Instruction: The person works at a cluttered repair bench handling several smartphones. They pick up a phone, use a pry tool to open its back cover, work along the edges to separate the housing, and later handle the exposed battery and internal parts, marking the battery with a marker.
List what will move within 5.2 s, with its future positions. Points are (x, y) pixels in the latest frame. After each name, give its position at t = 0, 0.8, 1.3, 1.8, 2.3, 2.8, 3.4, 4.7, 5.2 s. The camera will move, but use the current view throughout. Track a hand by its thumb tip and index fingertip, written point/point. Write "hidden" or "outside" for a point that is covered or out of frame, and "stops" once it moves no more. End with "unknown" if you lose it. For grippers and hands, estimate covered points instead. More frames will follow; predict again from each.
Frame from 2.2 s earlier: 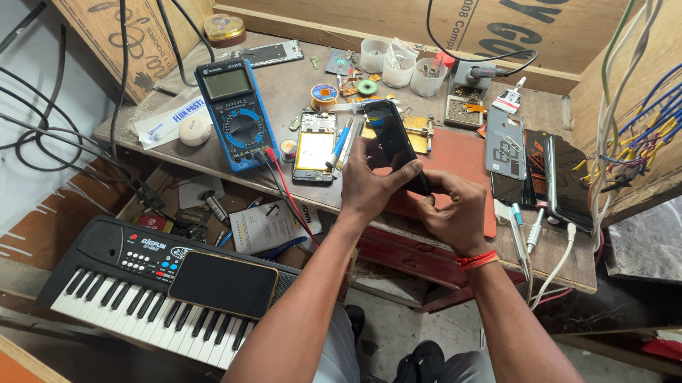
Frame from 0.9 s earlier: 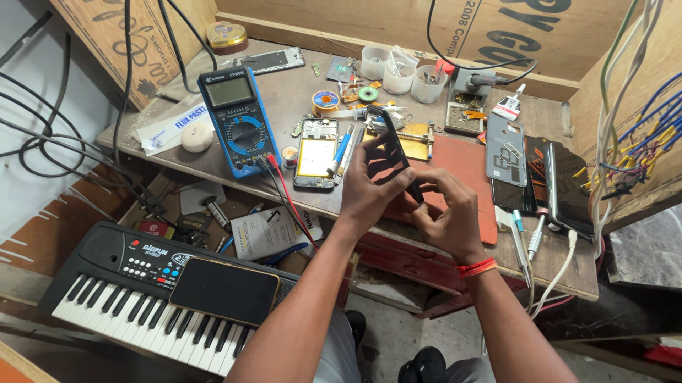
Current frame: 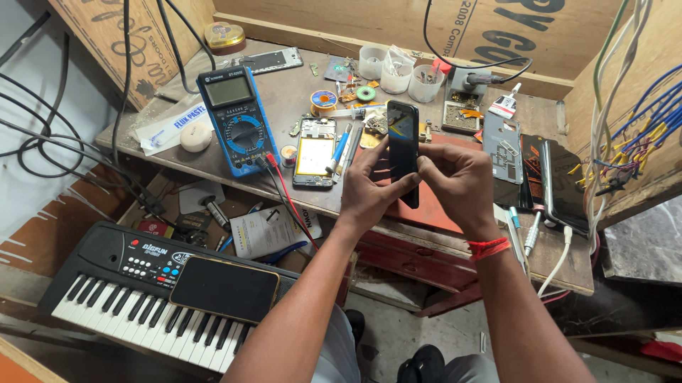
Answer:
right hand: (423, 158)/(416, 146) (423, 158)/(417, 151) (422, 162)/(420, 150) (422, 166)/(420, 154) (427, 154)/(425, 151) (432, 148)/(434, 149) (431, 151)/(423, 139) (407, 145)/(392, 101) (416, 138)/(402, 111)

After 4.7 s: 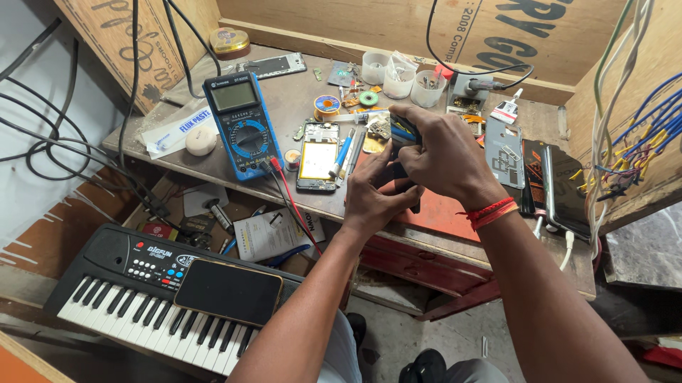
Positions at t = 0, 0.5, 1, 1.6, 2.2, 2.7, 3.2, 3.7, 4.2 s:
black smartphone: (404, 159) (404, 158) (404, 158) (400, 156) (408, 165) (403, 171) (400, 174) (395, 174) (391, 173)
left hand: (421, 189)/(398, 142) (418, 183)/(398, 138) (420, 185)/(397, 138) (418, 182)/(395, 141) (396, 162)/(387, 138) (393, 169)/(384, 139) (394, 178)/(374, 135) (388, 180)/(366, 130) (389, 183)/(373, 134)
right hand: (409, 149)/(395, 106) (418, 143)/(405, 116) (418, 155)/(407, 130) (416, 165)/(400, 135) (425, 195)/(403, 151) (431, 209)/(398, 157) (419, 208)/(392, 159) (403, 191)/(391, 165) (398, 189)/(389, 163)

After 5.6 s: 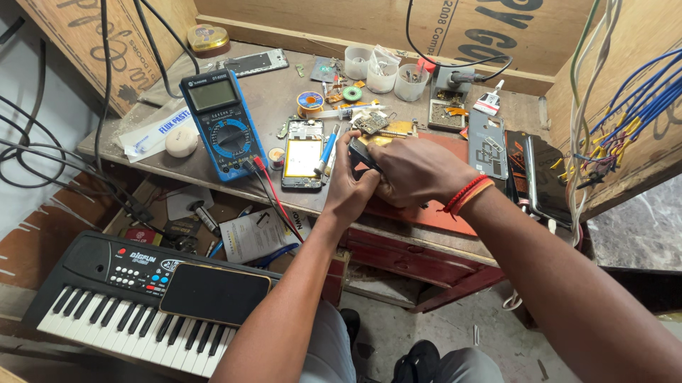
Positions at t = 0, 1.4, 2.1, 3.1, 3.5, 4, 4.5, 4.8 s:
black smartphone: (371, 165) (378, 177) hidden (396, 168) (393, 166) (389, 166) (385, 168) (383, 172)
left hand: (375, 174)/(359, 134) (389, 178)/(361, 135) (393, 175)/(357, 130) (386, 169)/(363, 136) (388, 167)/(362, 137) (386, 170)/(362, 138) (381, 171)/(359, 130) (377, 171)/(354, 126)
right hand: (387, 184)/(384, 158) (363, 177)/(360, 147) (366, 175)/(362, 141) (405, 169)/(399, 164) (400, 171)/(400, 158) (394, 179)/(400, 160) (396, 182)/(400, 174) (401, 178)/(406, 172)

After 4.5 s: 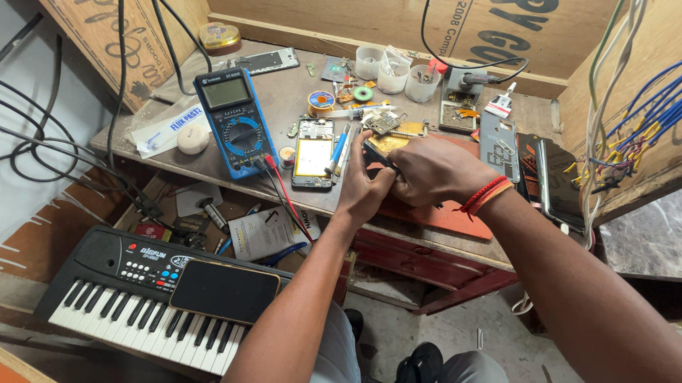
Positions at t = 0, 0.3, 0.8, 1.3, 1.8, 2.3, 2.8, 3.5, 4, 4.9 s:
black smartphone: (394, 169) (392, 173) (401, 162) (420, 155) (416, 160) (410, 173) (408, 178) (418, 187) (421, 192) (416, 182)
left hand: (390, 171)/(369, 131) (387, 172)/(364, 126) (400, 163)/(373, 131) (397, 163)/(391, 157) (399, 170)/(393, 169) (406, 186)/(382, 150) (402, 176)/(380, 159) (401, 171)/(378, 157) (408, 174)/(380, 162) (390, 167)/(389, 142)
right hand: (405, 183)/(409, 175) (411, 179)/(415, 173) (414, 188)/(404, 159) (444, 152)/(438, 134) (411, 188)/(424, 145) (421, 203)/(411, 165) (415, 194)/(406, 170) (409, 183)/(402, 173) (413, 188)/(405, 178) (408, 192)/(412, 162)

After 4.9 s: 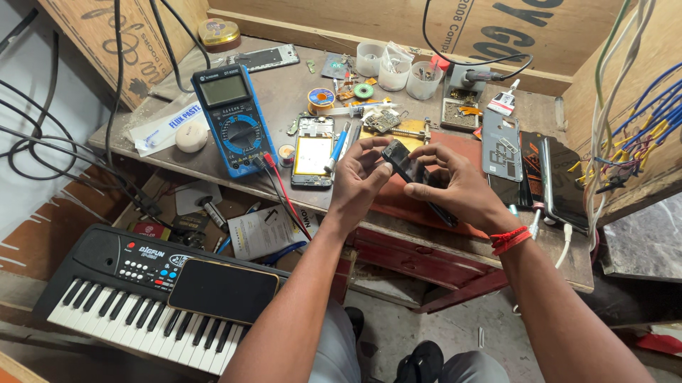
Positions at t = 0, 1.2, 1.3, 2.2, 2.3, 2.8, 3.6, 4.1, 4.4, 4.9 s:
black smartphone: (417, 181) (406, 176) (405, 175) (425, 173) (428, 174) (430, 161) (435, 159) (425, 161) (431, 160) (434, 154)
left hand: (391, 165)/(390, 140) (381, 170)/(396, 162) (383, 169)/(398, 162) (404, 167)/(397, 140) (398, 161)/(393, 139) (393, 168)/(404, 160) (400, 185)/(405, 173) (400, 181)/(404, 169) (408, 188)/(413, 172) (417, 191)/(420, 171)
right hand: (409, 190)/(413, 161) (394, 196)/(405, 142) (397, 196)/(407, 143) (420, 167)/(405, 157) (424, 176)/(408, 157) (431, 186)/(415, 134) (433, 183)/(414, 154) (432, 191)/(424, 146) (427, 174)/(447, 138) (431, 177)/(443, 136)

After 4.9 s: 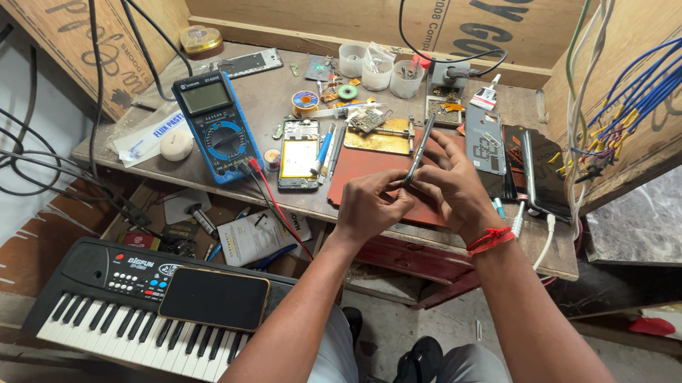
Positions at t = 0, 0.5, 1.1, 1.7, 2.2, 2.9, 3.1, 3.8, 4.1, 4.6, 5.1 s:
black smartphone: (420, 151) (422, 150) (421, 154) (425, 152) (425, 152) (421, 150) (421, 151) (427, 154) (438, 159) (446, 168) (424, 182)
left hand: (405, 188)/(407, 169) (414, 190)/(414, 163) (416, 190)/(415, 160) (422, 197)/(417, 160) (422, 200)/(417, 162) (409, 189)/(413, 163) (415, 191)/(415, 165) (408, 201)/(419, 172) (426, 219)/(441, 184) (450, 186)/(433, 132) (414, 159)/(395, 137)
right hand: (418, 174)/(429, 133) (422, 180)/(425, 132) (419, 186)/(425, 132) (425, 182)/(433, 140) (422, 177)/(432, 135) (415, 183)/(429, 142) (420, 188)/(424, 149) (417, 192)/(431, 152) (446, 187)/(458, 160) (457, 193)/(454, 145) (418, 182)/(413, 151)

